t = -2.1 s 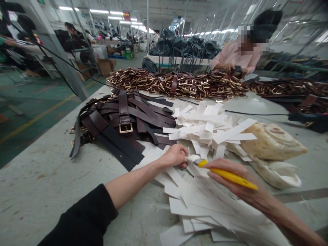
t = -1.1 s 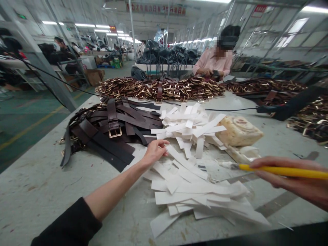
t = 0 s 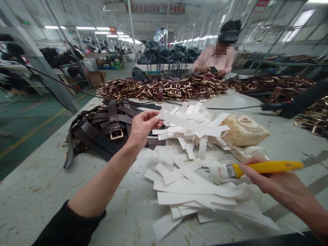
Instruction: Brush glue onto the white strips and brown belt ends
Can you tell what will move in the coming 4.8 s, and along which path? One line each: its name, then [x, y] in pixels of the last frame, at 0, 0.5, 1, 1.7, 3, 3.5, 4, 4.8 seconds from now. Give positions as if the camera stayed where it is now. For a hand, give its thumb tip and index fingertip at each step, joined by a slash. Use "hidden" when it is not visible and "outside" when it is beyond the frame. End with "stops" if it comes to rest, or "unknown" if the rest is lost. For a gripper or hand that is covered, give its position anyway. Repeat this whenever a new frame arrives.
yellow-handled glue brush: [256, 169] [257, 169] [267, 168] [313, 162] hidden [325, 186] [286, 153] [210, 155]
white strip: [191, 174] [199, 178] [194, 130] [183, 117] hidden hidden hidden hidden
white strip: hidden hidden hidden [199, 171] [203, 177] [203, 175] [209, 174] [201, 167]
left hand: [160, 117]/[160, 113] [182, 175]/[185, 163] [172, 146]/[184, 140] [170, 112]/[171, 108] [182, 162]/[184, 160] [181, 165]/[183, 160] [181, 161]/[184, 159] [179, 163]/[180, 155]
right hand: [239, 166]/[242, 169] [240, 163]/[238, 165] [264, 164]/[259, 165] [320, 154]/[313, 167] unknown

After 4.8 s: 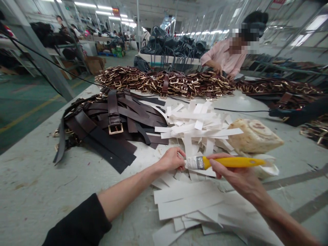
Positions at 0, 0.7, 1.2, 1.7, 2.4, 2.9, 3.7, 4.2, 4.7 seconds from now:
yellow-handled glue brush: [223, 163] [287, 177] [286, 180] [254, 172] [214, 161] [289, 182] [254, 167] [216, 152] [209, 155]
white strip: [208, 172] [216, 135] [214, 134] [216, 133] [216, 133] [216, 133] hidden hidden hidden
white strip: hidden hidden hidden [201, 168] [202, 172] [205, 118] [197, 126] hidden hidden
white strip: hidden hidden hidden hidden hidden [185, 165] [189, 166] [192, 168] [196, 169]
left hand: [183, 166]/[185, 158] [185, 130]/[188, 127] [189, 141]/[189, 136] [176, 154]/[175, 152] [179, 161]/[177, 158] [178, 121]/[178, 119] [172, 154]/[177, 146] [174, 158]/[175, 160] [175, 160]/[176, 160]
right hand: [210, 162]/[208, 161] [270, 173]/[267, 174] [270, 178]/[274, 179] unknown

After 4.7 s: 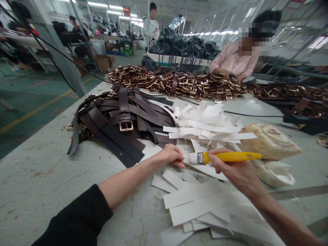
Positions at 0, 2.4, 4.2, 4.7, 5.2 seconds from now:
yellow-handled glue brush: [221, 157] [256, 161] hidden hidden [249, 184]
long white strip: hidden [185, 201] [205, 140] [214, 171] [200, 169]
left hand: [183, 160]/[184, 160] [177, 166]/[180, 156] [159, 141]/[158, 135] [186, 165]/[185, 160] [181, 164]/[181, 156]
right hand: [207, 155]/[206, 157] [239, 160]/[239, 158] unknown

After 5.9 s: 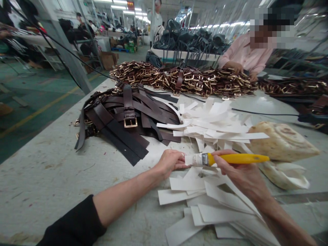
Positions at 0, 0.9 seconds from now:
yellow-handled glue brush: [225, 159] [253, 163]
long white strip: [208, 166] [200, 157]
left hand: [186, 159]/[189, 158] [172, 150]/[172, 144]
right hand: [212, 156]/[210, 157] [241, 162]/[236, 164]

